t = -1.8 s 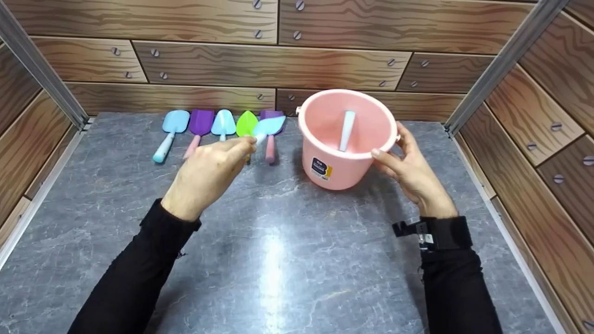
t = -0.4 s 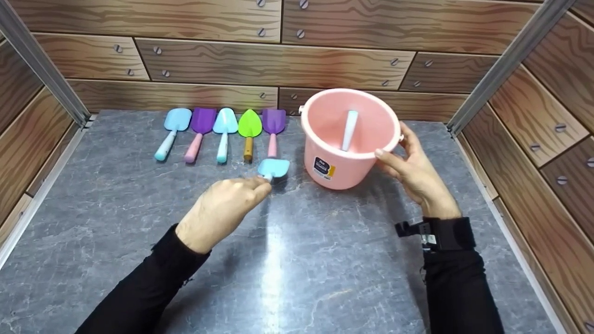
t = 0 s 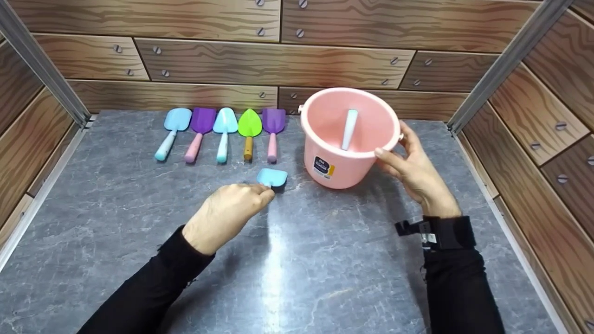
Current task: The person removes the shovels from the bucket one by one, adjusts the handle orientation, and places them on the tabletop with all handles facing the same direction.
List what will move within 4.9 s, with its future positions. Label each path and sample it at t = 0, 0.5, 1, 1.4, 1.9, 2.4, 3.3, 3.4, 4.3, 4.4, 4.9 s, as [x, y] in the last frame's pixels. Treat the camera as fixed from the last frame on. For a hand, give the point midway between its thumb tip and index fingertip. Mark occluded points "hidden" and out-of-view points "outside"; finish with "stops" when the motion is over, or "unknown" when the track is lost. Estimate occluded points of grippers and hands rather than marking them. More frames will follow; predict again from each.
light blue square-blade shovel: [269, 185] [271, 189] [272, 188] [273, 187] [274, 187] [272, 189] [270, 189] [270, 189] [270, 199] stops
left hand: [267, 203] [275, 214] [281, 223] [281, 226] [282, 231] [285, 236] [283, 234] [283, 234] [296, 206] [298, 203] [318, 184]

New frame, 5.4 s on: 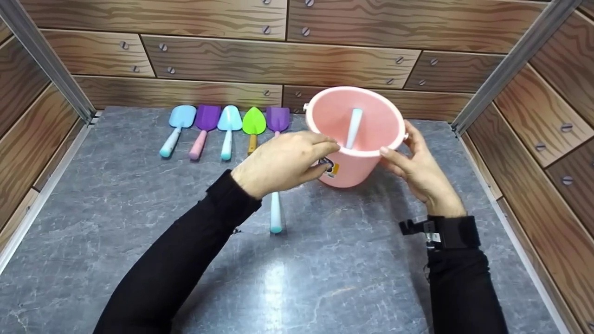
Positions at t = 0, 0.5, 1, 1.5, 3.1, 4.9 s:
pink plastic bucket: [353, 138] [353, 138] [352, 138] [352, 139] [346, 159] [349, 162]
left hand: [342, 163] [352, 147] [358, 138] [347, 138] unknown

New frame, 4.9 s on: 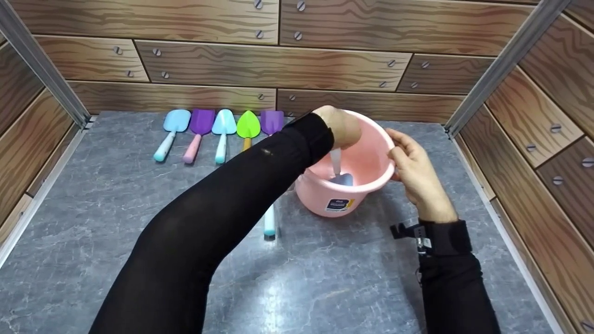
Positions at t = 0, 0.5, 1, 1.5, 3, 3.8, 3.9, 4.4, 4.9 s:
light blue triangular-blade shovel: hidden [338, 167] [334, 155] [335, 146] [339, 106] [283, 110] [280, 111] [261, 126] [240, 144]
pink plastic bucket: [343, 164] [343, 164] [343, 164] [342, 163] [377, 149] stops
right hand: [394, 146] [391, 151] [392, 152] [392, 149] [437, 139] stops

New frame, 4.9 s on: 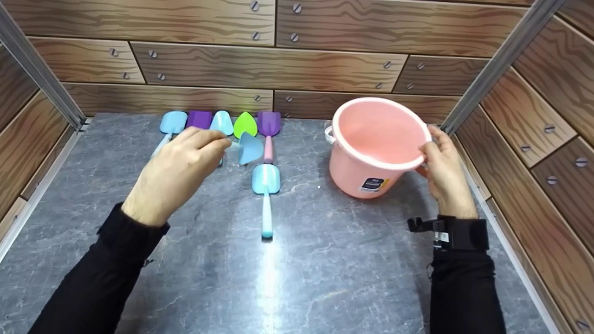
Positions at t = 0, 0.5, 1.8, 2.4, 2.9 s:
light blue triangular-blade shovel: [237, 146] [226, 167] [227, 192] [233, 191] [234, 191]
left hand: [237, 152] [224, 170] [228, 206] [236, 213] [242, 220]
right hand: [429, 142] [429, 147] [427, 147] [423, 148] [416, 150]

